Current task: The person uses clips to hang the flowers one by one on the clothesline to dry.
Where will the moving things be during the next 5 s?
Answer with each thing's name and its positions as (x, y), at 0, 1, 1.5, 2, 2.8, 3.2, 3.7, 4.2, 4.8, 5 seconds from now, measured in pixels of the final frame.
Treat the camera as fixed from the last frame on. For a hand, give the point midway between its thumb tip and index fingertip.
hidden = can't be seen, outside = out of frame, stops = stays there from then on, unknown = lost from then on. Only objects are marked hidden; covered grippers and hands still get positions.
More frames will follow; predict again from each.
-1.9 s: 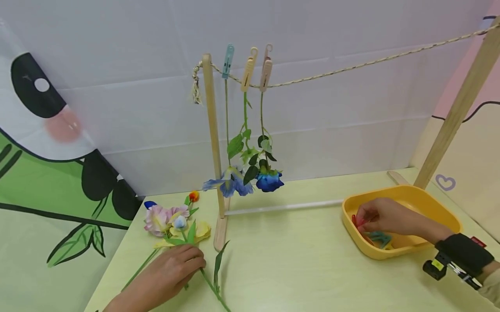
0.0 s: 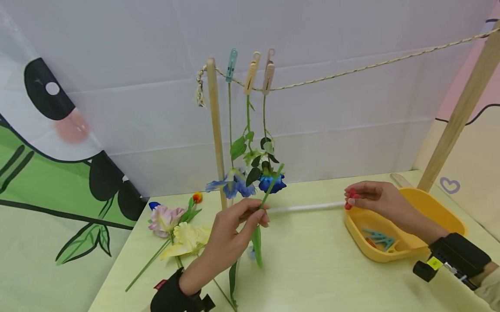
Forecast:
pale blue tulip: (258, 225) (287, 203) (293, 185) (293, 170) (292, 163) (291, 161) (289, 160) (290, 160) (284, 159) (284, 159)
red clothespin: (351, 199) (332, 161) (320, 129) (315, 84) (295, 73) (287, 75) (285, 77) (284, 79) stops
left hand: (259, 212) (284, 186) (290, 167) (291, 153) (286, 142) (286, 139) (285, 137) (286, 137) (275, 141) (274, 148)
right hand: (341, 196) (326, 160) (317, 125) (316, 76) (290, 64) (280, 66) (276, 68) (274, 71) (279, 72) (284, 71)

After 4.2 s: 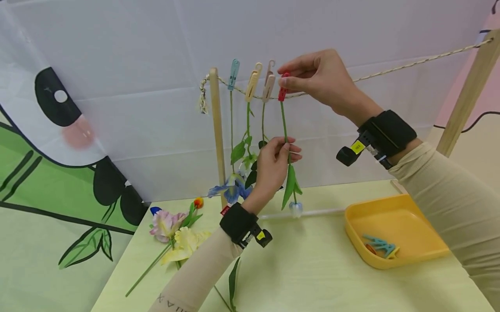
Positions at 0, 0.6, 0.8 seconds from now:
left hand: (285, 143) (275, 146) (274, 153)

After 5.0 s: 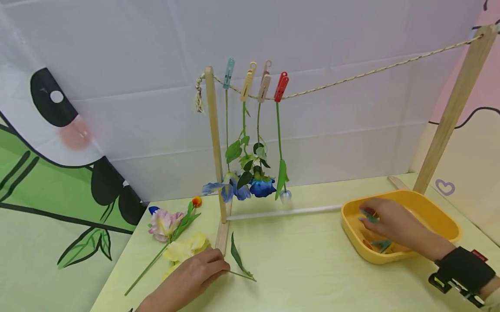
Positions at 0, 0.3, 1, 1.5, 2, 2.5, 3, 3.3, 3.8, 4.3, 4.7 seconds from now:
yellow flower: (187, 250) (189, 249) (189, 256) (237, 282) (269, 273) (294, 249) (306, 228) (305, 213) (307, 196) (306, 188) (305, 188)
light blue clothespin: (370, 217) (366, 210) (355, 188) (344, 173) (335, 149) (331, 119) (323, 98) (312, 86) (304, 81) (297, 81) (292, 85)
left hand: (221, 272) (224, 268) (242, 252) (267, 236) (284, 215) (295, 188) (302, 166) (297, 152) (295, 135) (294, 128) (294, 127)
right hand: (352, 216) (351, 210) (345, 193) (336, 173) (327, 148) (325, 113) (321, 89) (309, 78) (298, 70) (292, 68) (286, 73)

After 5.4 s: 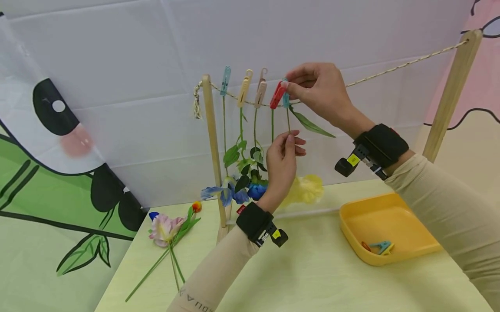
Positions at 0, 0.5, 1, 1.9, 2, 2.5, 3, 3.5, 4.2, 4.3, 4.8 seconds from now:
light blue clothespin: (381, 247) (381, 247) (381, 247) (381, 247) (381, 247) (381, 247) (381, 247) (375, 243) (372, 238) stops
left hand: (289, 134) (276, 145) (253, 184) (196, 234) (190, 239) (175, 257) (167, 266) (173, 271) (181, 266) (183, 266) (190, 266)
right hand: (279, 84) (282, 82) (314, 87) (343, 158) (346, 170) (357, 215) (366, 240) (364, 247) (356, 243) stops

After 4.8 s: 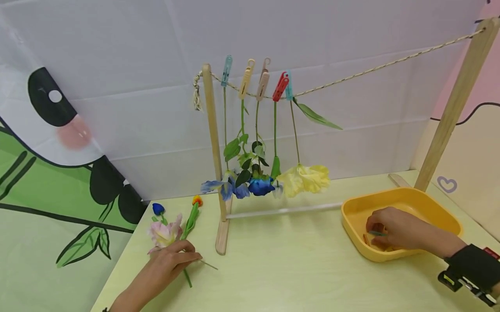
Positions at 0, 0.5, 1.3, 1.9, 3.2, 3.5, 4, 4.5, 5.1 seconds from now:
pink flower: (166, 233) (166, 236) (205, 251) (278, 260) (341, 183) (337, 177) (335, 177) (338, 176) (340, 174)
light blue clothespin: (377, 233) (377, 223) (355, 198) (354, 164) (337, 69) (325, 72) (319, 79) (315, 84) (316, 85)
left hand: (190, 260) (198, 248) (238, 228) (286, 210) (328, 125) (323, 119) (322, 116) (322, 115) (315, 132)
right hand: (359, 238) (358, 225) (344, 199) (343, 164) (333, 56) (319, 59) (313, 66) (309, 72) (308, 75)

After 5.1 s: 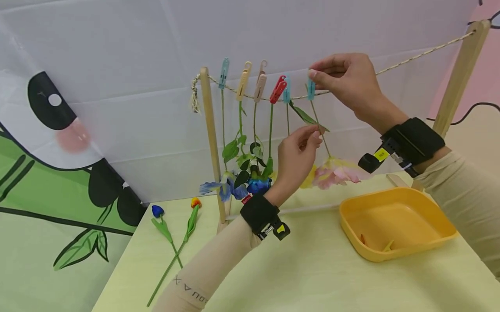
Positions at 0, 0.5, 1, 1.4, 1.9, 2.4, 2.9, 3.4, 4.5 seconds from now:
orange-red tulip: (195, 203) (195, 203) (195, 203) (195, 203) (195, 203) (195, 203) (195, 203) (194, 203) (175, 214)
left hand: (311, 131) (276, 176) (234, 205) (198, 219) (175, 231) (173, 245) (175, 251) (180, 255) (204, 267)
right hand: (303, 76) (312, 76) (333, 91) (351, 126) (356, 171) (357, 202) (353, 229) (353, 235) (351, 235)

